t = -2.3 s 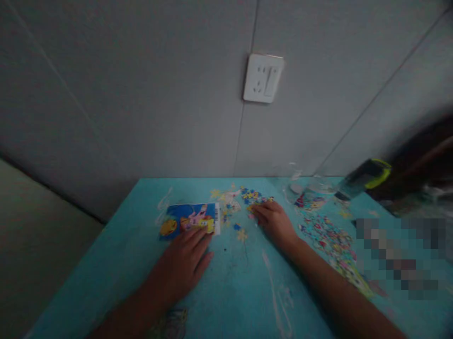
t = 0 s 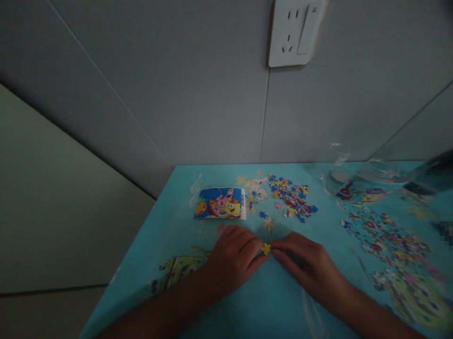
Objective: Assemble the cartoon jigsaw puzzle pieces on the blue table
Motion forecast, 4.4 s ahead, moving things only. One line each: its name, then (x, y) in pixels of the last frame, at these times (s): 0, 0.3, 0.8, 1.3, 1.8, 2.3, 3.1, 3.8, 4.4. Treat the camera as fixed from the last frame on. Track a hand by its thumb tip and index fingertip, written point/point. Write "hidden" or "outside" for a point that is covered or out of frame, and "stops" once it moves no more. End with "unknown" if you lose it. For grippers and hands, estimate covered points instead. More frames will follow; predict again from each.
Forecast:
yellow puzzle piece: (266, 249) (269, 247) (281, 226) (290, 214) hidden hidden hidden hidden hidden
small blue puzzle piece: hidden hidden hidden hidden hidden (255, 194) (271, 211) (271, 220) (262, 236)
left hand: (266, 255)/(261, 250) (264, 252)/(268, 244) (247, 232)/(248, 218) (240, 229)/(239, 217) (241, 229)/(239, 217) (242, 228)/(240, 216) (245, 230)/(243, 215) (244, 230)/(243, 221) (240, 229)/(242, 221)
right hand: (277, 254)/(266, 249) (278, 255)/(269, 250) (291, 233)/(288, 233) (299, 221)/(298, 223) (302, 219)/(302, 219) (261, 197)/(258, 195) (275, 213)/(271, 207) (275, 223)/(272, 218) (270, 241)/(259, 239)

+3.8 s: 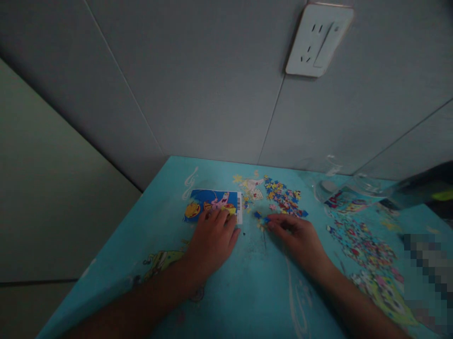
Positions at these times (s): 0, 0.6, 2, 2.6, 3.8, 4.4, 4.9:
small blue puzzle piece: (266, 220) (256, 236) hidden hidden hidden hidden hidden
left hand: (238, 229)/(237, 219) (234, 227)/(236, 219) (232, 227)/(236, 218) (231, 222)/(235, 213) (244, 237)/(247, 232) (243, 239)/(249, 233) (244, 246)/(255, 238)
right hand: (270, 223)/(266, 219) (264, 241)/(254, 238) (278, 212)/(274, 203) (270, 221)/(270, 204) (261, 243)/(250, 237) (256, 251)/(244, 240) (277, 241)/(265, 238)

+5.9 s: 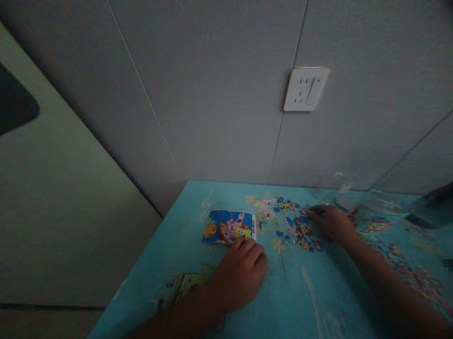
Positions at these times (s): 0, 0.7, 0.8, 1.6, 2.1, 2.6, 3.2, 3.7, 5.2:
left hand: (264, 269)/(265, 265) (267, 267)/(268, 254) (266, 267)/(268, 254) (264, 264)/(269, 253) (263, 265)/(269, 254) (264, 266)/(269, 255) (263, 265)/(269, 253) (262, 265)/(268, 246) (277, 288)/(288, 277)
right hand: (308, 213)/(309, 212) (310, 214)/(306, 210) (309, 216)/(303, 210) (311, 216)/(307, 213) (305, 218)/(300, 215) (305, 217)/(299, 211) (305, 218)/(300, 216) (307, 216)/(304, 218) (298, 269)/(291, 267)

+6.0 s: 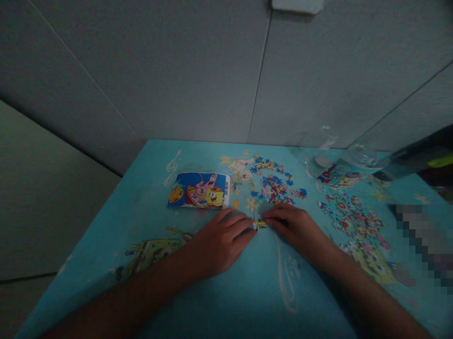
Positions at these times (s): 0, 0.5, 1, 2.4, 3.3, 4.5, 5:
yellow and dark patterned puzzle piece: (262, 224) (259, 226) (259, 227) (261, 240) stops
blue and yellow puzzle piece: hidden hidden hidden hidden hidden (273, 199) (260, 217)
left hand: (246, 243)/(258, 233) (246, 243)/(257, 233) (245, 242)/(257, 234) (242, 240)/(254, 236) (238, 237)/(254, 234) (239, 238)/(256, 234) (244, 240)/(253, 234)
right hand: (269, 220)/(261, 219) (265, 227)/(260, 225) (267, 225)/(262, 225) (291, 202)/(284, 200) (296, 179)/(291, 177) (279, 203)/(272, 195) (266, 217)/(259, 214)

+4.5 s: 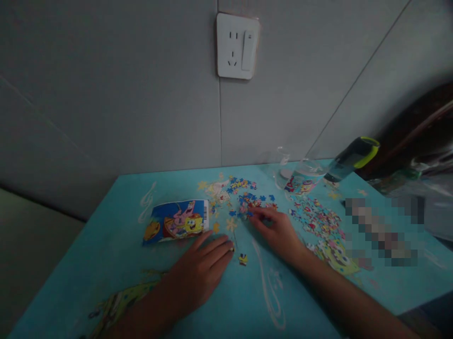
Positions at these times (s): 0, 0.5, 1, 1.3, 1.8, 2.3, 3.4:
blue and yellow puzzle piece: (249, 216) (241, 236) (242, 238) (240, 245) (238, 243) (245, 240) (246, 250)
left hand: (222, 263)/(238, 254) (227, 264)/(235, 255) (226, 265)/(236, 256) (226, 265)/(235, 255) (226, 266)/(235, 254) (226, 265)/(234, 254) (239, 296)/(243, 273)
right hand: (254, 219)/(248, 212) (246, 235)/(240, 233) (247, 240)/(237, 237) (244, 242)/(236, 240) (244, 240)/(243, 244) (251, 236)/(251, 242) (251, 241)/(250, 247)

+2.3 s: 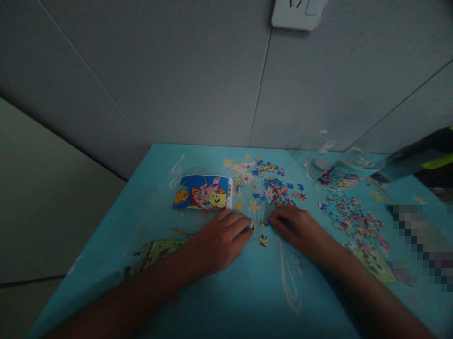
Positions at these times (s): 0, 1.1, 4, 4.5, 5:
yellow and dark patterned puzzle piece: (263, 240) (262, 244) (267, 216) stops
blue and yellow puzzle piece: (265, 223) (267, 233) (275, 225) stops
long yellow puzzle section: hidden hidden (256, 169) (255, 160) (255, 159)
left hand: (246, 241)/(254, 233) (256, 271)/(261, 252) (252, 249)/(252, 247) stops
right hand: (273, 221)/(272, 226) (273, 225)/(271, 231) (259, 170)/(253, 168) (256, 159)/(260, 162) (252, 161)/(254, 158)

